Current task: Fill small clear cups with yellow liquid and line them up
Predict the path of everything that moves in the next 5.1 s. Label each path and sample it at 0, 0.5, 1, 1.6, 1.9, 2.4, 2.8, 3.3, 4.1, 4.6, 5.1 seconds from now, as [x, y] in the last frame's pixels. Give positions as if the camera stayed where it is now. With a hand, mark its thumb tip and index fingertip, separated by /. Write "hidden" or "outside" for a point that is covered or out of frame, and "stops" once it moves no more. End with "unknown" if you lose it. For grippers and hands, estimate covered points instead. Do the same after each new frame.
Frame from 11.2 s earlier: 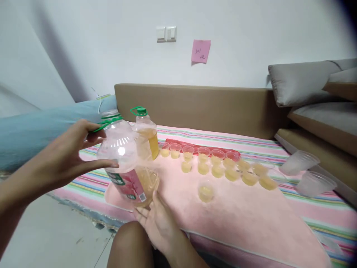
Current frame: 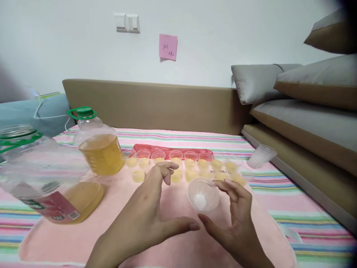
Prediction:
stack of clear plastic cups: [203, 196] [194, 198] [190, 200] [189, 206] [188, 207] [188, 205] [206, 191] [216, 183] [219, 182] stops
single empty clear plastic cup: hidden hidden hidden hidden hidden [184, 204] [158, 196] [177, 211] [183, 205] stops
left hand: [197, 221]/[176, 176] [194, 218]/[184, 188] [189, 217]/[186, 191] [181, 220]/[188, 199] [181, 217]/[188, 199] [178, 219]/[183, 195] [149, 210]/[151, 179] [176, 221]/[180, 203] [184, 217]/[181, 191] [190, 213]/[190, 196] [190, 214]/[190, 196]
right hand: [204, 209]/[227, 182] [198, 209]/[211, 188] [197, 211]/[203, 196] [193, 214]/[199, 199] [194, 215]/[197, 201] [196, 212]/[198, 199] [206, 199]/[219, 183] [214, 194]/[234, 177] [217, 193]/[238, 175] [216, 192]/[237, 176] [220, 192]/[242, 176]

